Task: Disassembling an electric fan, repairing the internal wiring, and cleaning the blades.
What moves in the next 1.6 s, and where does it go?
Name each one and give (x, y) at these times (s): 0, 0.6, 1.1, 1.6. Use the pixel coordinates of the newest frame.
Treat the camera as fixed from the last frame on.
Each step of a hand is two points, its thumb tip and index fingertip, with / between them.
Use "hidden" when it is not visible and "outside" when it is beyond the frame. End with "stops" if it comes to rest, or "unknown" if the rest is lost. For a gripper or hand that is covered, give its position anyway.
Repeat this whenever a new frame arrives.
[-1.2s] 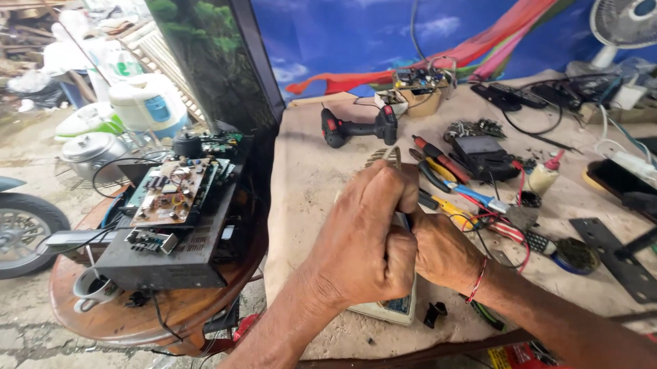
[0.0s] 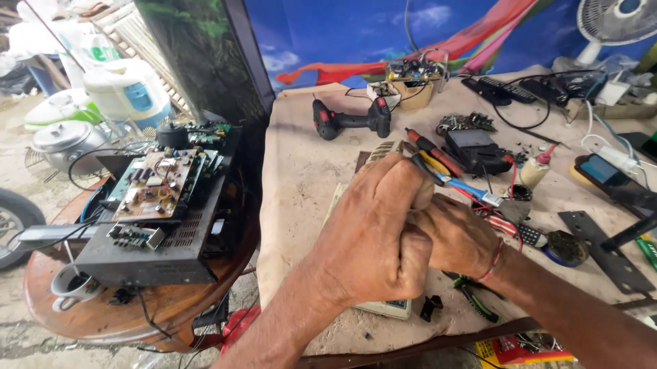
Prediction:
blue plastic fan blade: hidden (501, 337) (504, 349) (507, 362)
orange-handled screwdriver: hidden hidden (429, 236) outside
left hand: (408, 244)/(418, 211) (474, 251)/(484, 211) (494, 259)/(517, 226) outside
right hand: (407, 229)/(402, 217) (514, 335)/(530, 359) unknown

